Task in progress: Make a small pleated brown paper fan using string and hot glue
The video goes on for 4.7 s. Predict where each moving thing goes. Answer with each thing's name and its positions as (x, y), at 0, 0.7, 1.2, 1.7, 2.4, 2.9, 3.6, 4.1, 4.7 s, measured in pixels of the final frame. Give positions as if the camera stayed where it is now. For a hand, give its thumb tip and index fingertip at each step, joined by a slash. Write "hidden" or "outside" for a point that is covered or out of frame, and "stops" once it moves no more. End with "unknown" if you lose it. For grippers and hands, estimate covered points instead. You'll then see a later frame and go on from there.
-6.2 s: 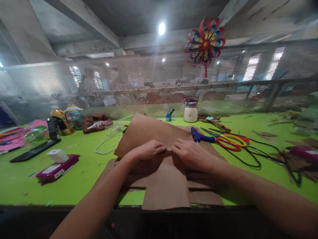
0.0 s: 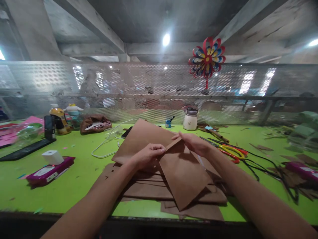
small brown paper sheet: (183, 171) (180, 182) (159, 163) (168, 186) (172, 184) (172, 179) (175, 183) (177, 187) (173, 188)
right hand: (179, 134)/(175, 142) (181, 145)/(173, 143) (178, 151)/(174, 150) (170, 159)/(168, 160) (174, 162)/(173, 164) (176, 163)/(177, 165) (184, 167)/(181, 166) (179, 162)/(179, 164) (176, 159)/(176, 162)

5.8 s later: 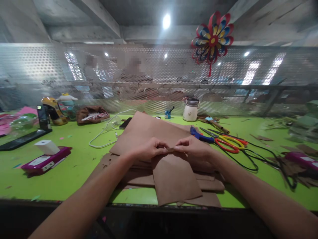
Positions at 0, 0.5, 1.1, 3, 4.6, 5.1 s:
small brown paper sheet: (174, 177) (175, 177) (175, 176) (174, 167) (176, 173) (174, 173)
right hand: (175, 150)/(175, 154) (176, 153)/(176, 157) (176, 152)/(175, 156) (179, 148)/(180, 151) (184, 159)/(183, 158) (184, 158)/(183, 159)

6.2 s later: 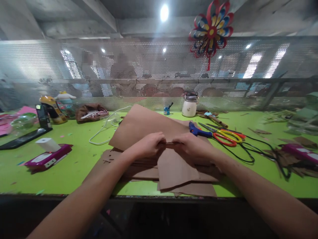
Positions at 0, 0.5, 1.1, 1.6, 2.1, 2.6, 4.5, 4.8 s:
small brown paper sheet: (175, 166) (174, 167) (174, 167) (176, 168) (176, 168) (179, 159) (168, 158) (170, 167)
left hand: (165, 146)/(165, 147) (164, 142)/(165, 151) (168, 146)/(170, 151) (170, 149)/(172, 152) (170, 148)/(173, 151) (167, 143)/(163, 148) (164, 128)/(168, 133) (169, 141)/(169, 143)
right hand: (176, 147)/(175, 150) (173, 144)/(168, 143) (175, 144)/(170, 140) (175, 144)/(178, 149) (175, 146)/(174, 149) (177, 139)/(177, 141) (177, 141)/(176, 143) (172, 148)/(172, 151)

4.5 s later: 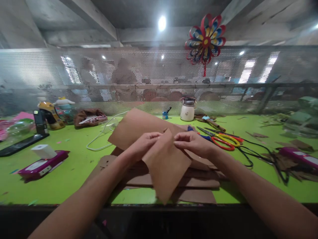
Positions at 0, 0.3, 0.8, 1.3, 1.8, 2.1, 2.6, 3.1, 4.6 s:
small brown paper sheet: (167, 164) (169, 173) (174, 174) (175, 172) (176, 170) (176, 171) (176, 173) (173, 168) (173, 173)
left hand: (162, 134)/(166, 138) (167, 146)/(167, 148) (166, 156)/(165, 156) (167, 154)/(167, 156) (165, 157)/(166, 159) (168, 159)/(165, 160) (168, 158)/(166, 159) (166, 147)/(166, 156) (170, 154)/(170, 157)
right hand: (175, 146)/(174, 148) (171, 153)/(171, 156) (172, 156)/(172, 159) (177, 155)/(176, 158) (182, 159)/(185, 159) (185, 157)/(184, 159) (177, 157)/(178, 159) (176, 149)/(169, 147) (173, 154)/(170, 157)

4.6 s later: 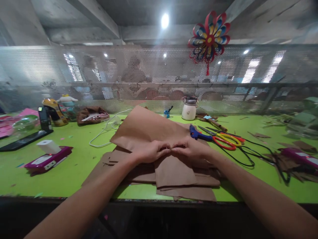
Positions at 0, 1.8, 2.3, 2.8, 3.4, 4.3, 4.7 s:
small brown paper sheet: (174, 170) (163, 159) (170, 166) stops
right hand: (174, 151)/(171, 154) (177, 147)/(177, 147) (170, 151)/(170, 154) (175, 153)/(173, 155) (172, 153)/(169, 152) (182, 157)/(178, 156) (178, 154)/(179, 156)

